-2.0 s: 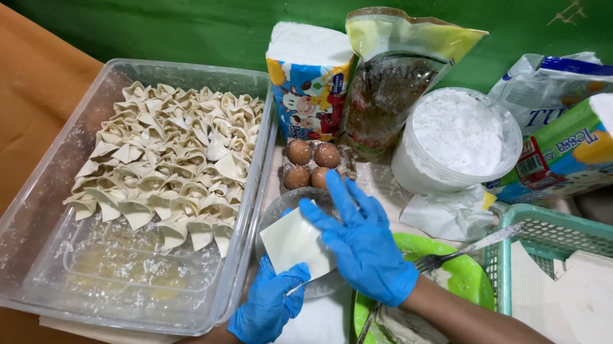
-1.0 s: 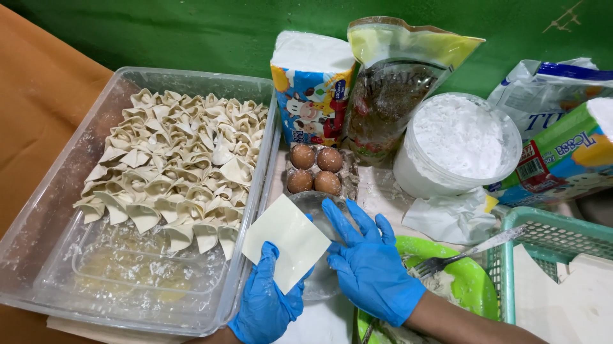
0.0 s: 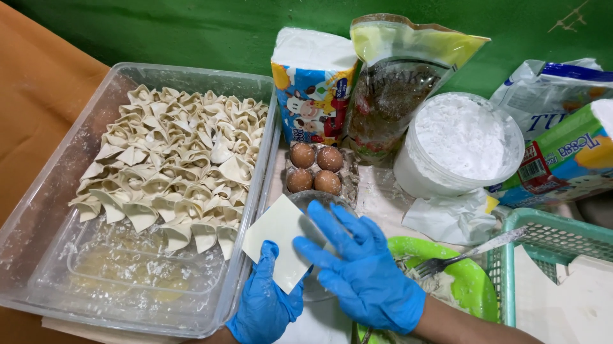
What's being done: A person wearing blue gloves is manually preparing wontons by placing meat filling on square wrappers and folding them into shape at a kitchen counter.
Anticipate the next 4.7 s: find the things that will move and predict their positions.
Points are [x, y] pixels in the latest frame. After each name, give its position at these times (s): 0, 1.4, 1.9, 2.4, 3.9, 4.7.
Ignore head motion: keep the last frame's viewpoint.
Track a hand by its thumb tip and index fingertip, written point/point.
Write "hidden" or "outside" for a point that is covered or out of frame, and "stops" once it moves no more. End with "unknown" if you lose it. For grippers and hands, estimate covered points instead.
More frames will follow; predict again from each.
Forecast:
square wonton wrapper: [284, 241] [292, 252] [297, 254] [302, 261] [309, 255] [304, 253]
left hand: [266, 245]/[283, 229] [282, 249]/[302, 247] [285, 248]/[295, 244] [307, 251]/[296, 215] [308, 257]/[293, 222] [284, 247]/[288, 235]
right hand: [324, 272]/[298, 243] [318, 270]/[292, 240] [316, 278]/[289, 252] [314, 271]/[287, 248] [340, 228]/[319, 206] [410, 231]/[365, 235]

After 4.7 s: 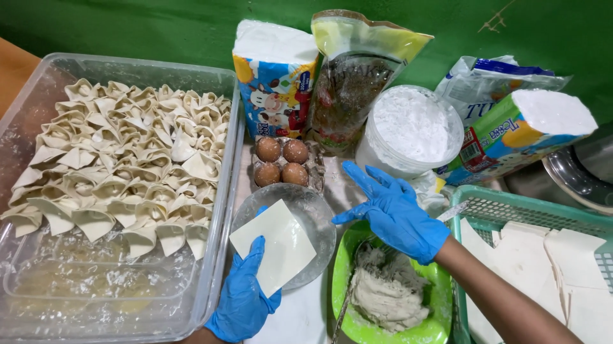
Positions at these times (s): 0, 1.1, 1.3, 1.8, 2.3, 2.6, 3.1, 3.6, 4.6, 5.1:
square wonton wrapper: [276, 246] [308, 264] [314, 270] [312, 264] [307, 263] [306, 261] [310, 262] [304, 261] [306, 254] [309, 264]
metal fork: [445, 216] [429, 247] [432, 244] [424, 251] [369, 254] [368, 251] [370, 243] [377, 245] [427, 262] [441, 277]
left hand: [256, 241]/[258, 229] [292, 250]/[298, 224] [298, 255]/[310, 231] [299, 254]/[315, 237] [289, 247]/[320, 230] [308, 299]/[292, 247] [297, 251]/[319, 237] [319, 268]/[320, 244] [276, 238]/[298, 237] [294, 303]/[286, 242]
right hand: [373, 214]/[333, 222] [398, 237]/[411, 237] [400, 246]/[413, 248] [391, 241]/[401, 254] [335, 254]/[325, 247] [321, 253]/[324, 248] [317, 257]/[352, 240] [321, 256]/[349, 242] [403, 246]/[407, 255] [336, 266]/[301, 243]

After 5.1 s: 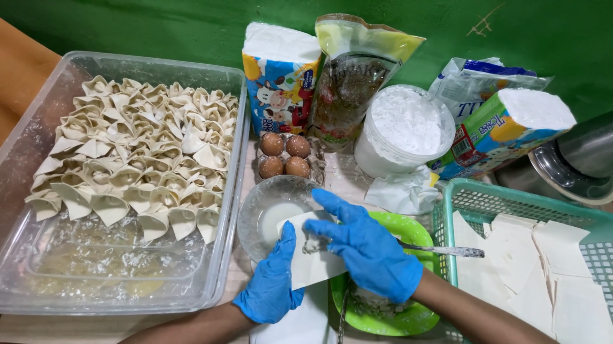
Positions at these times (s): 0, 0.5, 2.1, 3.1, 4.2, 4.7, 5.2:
square wonton wrapper: [311, 249] [312, 242] [305, 245] [312, 236] [302, 232] stops
left hand: [296, 287]/[290, 228] [281, 222]/[308, 222] [314, 242]/[320, 219] [306, 235]/[312, 226] [309, 242]/[312, 224] [308, 240]/[307, 231] [303, 236]/[306, 224]
right hand: [338, 245]/[305, 223] [375, 234]/[341, 213] [322, 219]/[324, 226] [323, 241]/[317, 226] [311, 223]/[311, 220] [312, 225]/[309, 216] [307, 226]/[306, 228]

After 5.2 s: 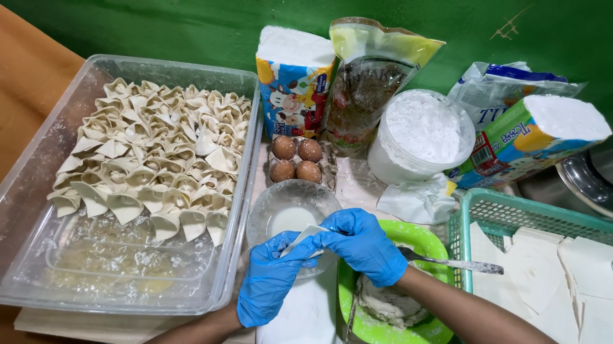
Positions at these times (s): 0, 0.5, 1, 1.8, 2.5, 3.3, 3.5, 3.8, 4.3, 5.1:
square wonton wrapper: [306, 239] [312, 229] [307, 234] [296, 240] [295, 241] [302, 244] [306, 243] [304, 242] [312, 252] [300, 240]
left hand: [311, 244]/[314, 231] [306, 241]/[299, 223] [310, 242]/[311, 232] [302, 242]/[291, 213] [295, 234]/[297, 226] [308, 244]/[310, 231] [303, 235]/[310, 236] [284, 228]/[284, 203] [303, 239]/[300, 219] [292, 243]/[290, 218]
right hand: [314, 234]/[314, 235] [326, 224]/[322, 210] [317, 240]/[320, 195] [310, 253]/[309, 223] [311, 251]/[310, 225] [315, 247]/[322, 240] [317, 233]/[319, 218] [322, 221]/[319, 195] [320, 236]/[306, 219] [313, 242]/[307, 234]

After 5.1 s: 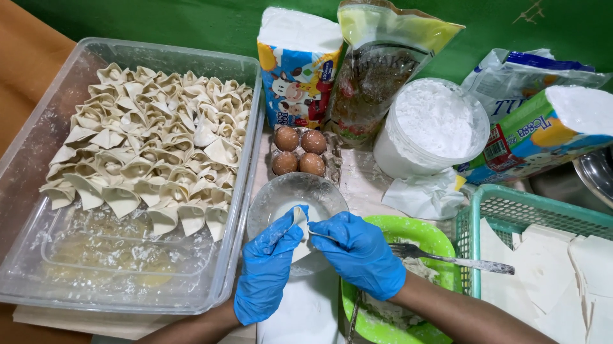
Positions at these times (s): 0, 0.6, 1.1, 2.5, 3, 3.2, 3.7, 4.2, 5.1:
square wonton wrapper: [303, 237] [313, 239] [315, 240] [317, 239] [318, 245] [319, 244] [317, 242] [178, 214] [147, 211]
left hand: [295, 240]/[292, 213] [311, 241]/[316, 223] [321, 244]/[325, 236] [292, 254]/[305, 231] [301, 250]/[309, 222] [302, 251]/[311, 224] [317, 260]/[304, 211] [65, 337]/[73, 302] [125, 246]/[135, 247]
right hand: [317, 239]/[310, 231] [316, 244]/[320, 233] [320, 241]/[311, 215] [314, 233]/[318, 223] [318, 231]/[321, 237] [323, 228]/[330, 233] [321, 227]/[317, 217] [158, 213]/[154, 188] [109, 204]/[119, 191]

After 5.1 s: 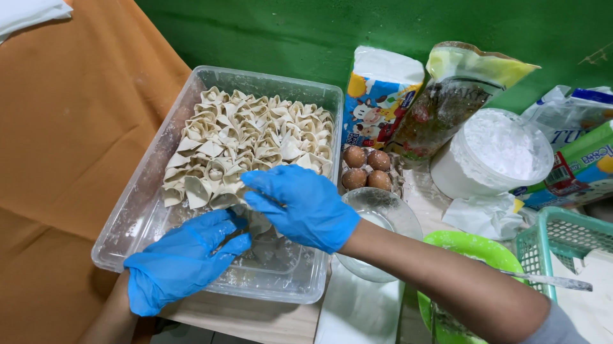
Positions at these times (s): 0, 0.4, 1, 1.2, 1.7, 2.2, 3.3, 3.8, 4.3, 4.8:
square wonton wrapper: [247, 212] [236, 221] stops
left hand: [248, 238]/[246, 241] [323, 324]/[318, 303] [403, 314]/[408, 288] [402, 313]/[409, 287] [404, 316]/[408, 287] [400, 306]/[403, 273] [399, 296]/[403, 272] [398, 296]/[398, 265] [399, 301]/[400, 270] [394, 329]/[409, 318]
right hand: [250, 199]/[249, 190] [423, 248]/[413, 208] [437, 276]/[424, 262] [440, 272]/[426, 258] [442, 267]/[430, 254] [448, 265]/[434, 254] [445, 265]/[434, 256] [454, 264]/[432, 247] [439, 278]/[420, 254] [434, 264]/[417, 242]

